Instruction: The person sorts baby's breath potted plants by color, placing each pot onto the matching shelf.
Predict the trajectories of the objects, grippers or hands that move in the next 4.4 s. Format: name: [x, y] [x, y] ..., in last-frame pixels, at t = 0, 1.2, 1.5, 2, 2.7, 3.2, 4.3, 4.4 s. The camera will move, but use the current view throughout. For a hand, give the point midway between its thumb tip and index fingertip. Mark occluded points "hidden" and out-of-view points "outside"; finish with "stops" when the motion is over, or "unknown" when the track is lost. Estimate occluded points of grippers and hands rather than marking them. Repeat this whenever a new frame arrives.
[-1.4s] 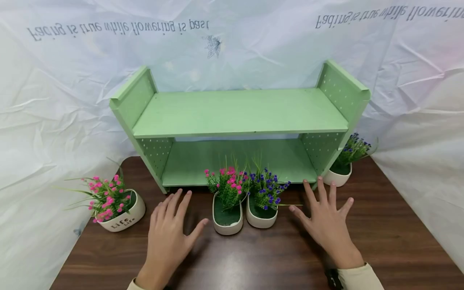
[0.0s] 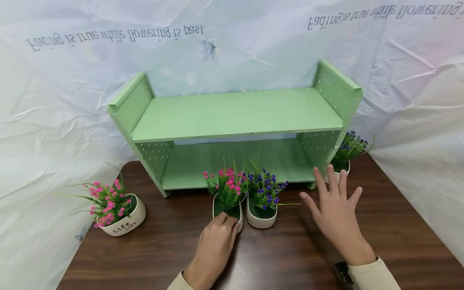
pink flowers in white pot: [228, 204] [228, 204] [227, 204] [223, 202] [212, 207] [210, 205] stops
left hand: [239, 227] [239, 226] [241, 227] [235, 225] [201, 227] [198, 224] [198, 220] [197, 220]
right hand: [312, 182] [359, 100] [356, 103] stops

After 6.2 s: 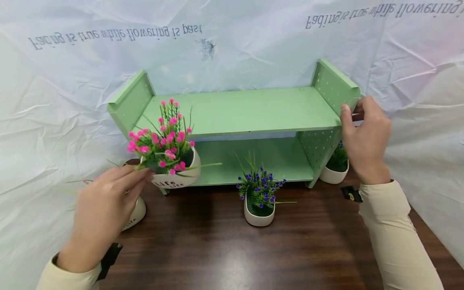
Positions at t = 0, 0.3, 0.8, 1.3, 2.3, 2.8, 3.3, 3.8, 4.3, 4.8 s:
pink flowers in white pot: [171, 156] [161, 142] [178, 120] [205, 93] [275, 76] [296, 78] [297, 80] [300, 79] [302, 80] [305, 82]
left hand: [151, 176] [140, 162] [155, 140] [185, 114] [261, 89] [283, 90] [286, 91] [289, 90] [292, 91] [295, 93]

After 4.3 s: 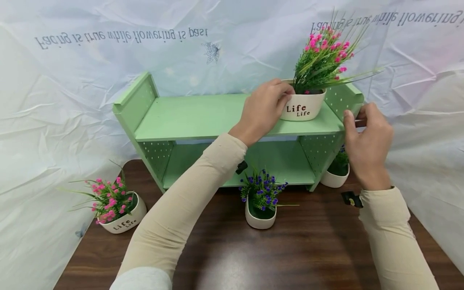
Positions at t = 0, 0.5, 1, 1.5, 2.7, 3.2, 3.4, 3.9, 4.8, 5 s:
pink flowers in white pot: [305, 85] [309, 86] [313, 89] stops
left hand: [296, 95] [299, 97] [303, 101] [304, 100] [263, 217] [259, 223] [263, 222] [271, 219] [261, 199] [262, 199]

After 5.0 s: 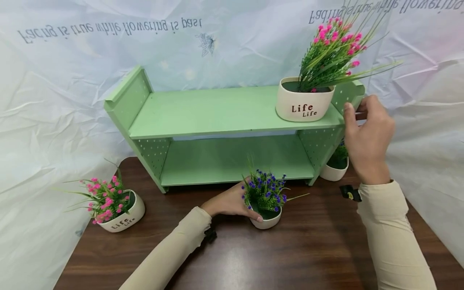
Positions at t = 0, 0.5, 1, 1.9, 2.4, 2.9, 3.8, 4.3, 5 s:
purple flowers in white pot: [265, 201] [259, 199] [252, 194] [252, 194] [249, 195] [227, 186] [187, 170] [183, 165] [182, 159]
left hand: [261, 195] [254, 201] [240, 197] [241, 208] [235, 209] unknown

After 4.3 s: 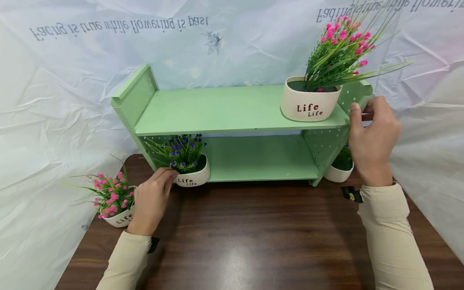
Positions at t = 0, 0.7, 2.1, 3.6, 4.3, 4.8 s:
left hand: [176, 176] [176, 167] [175, 166] [175, 177] [115, 217] [105, 225]

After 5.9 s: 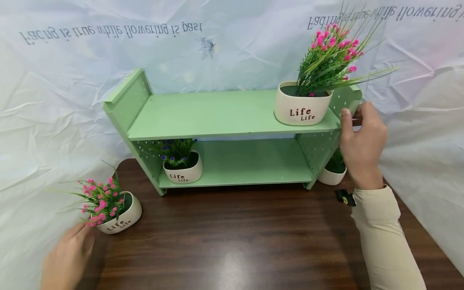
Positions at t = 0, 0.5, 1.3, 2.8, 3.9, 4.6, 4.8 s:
pink flowers in white pot: [112, 206] [112, 206] [113, 205] [123, 196] [136, 111] [160, 95] [161, 95]
left hand: [93, 233] [93, 227] [97, 230] [97, 221] [113, 136] [139, 109] [140, 108]

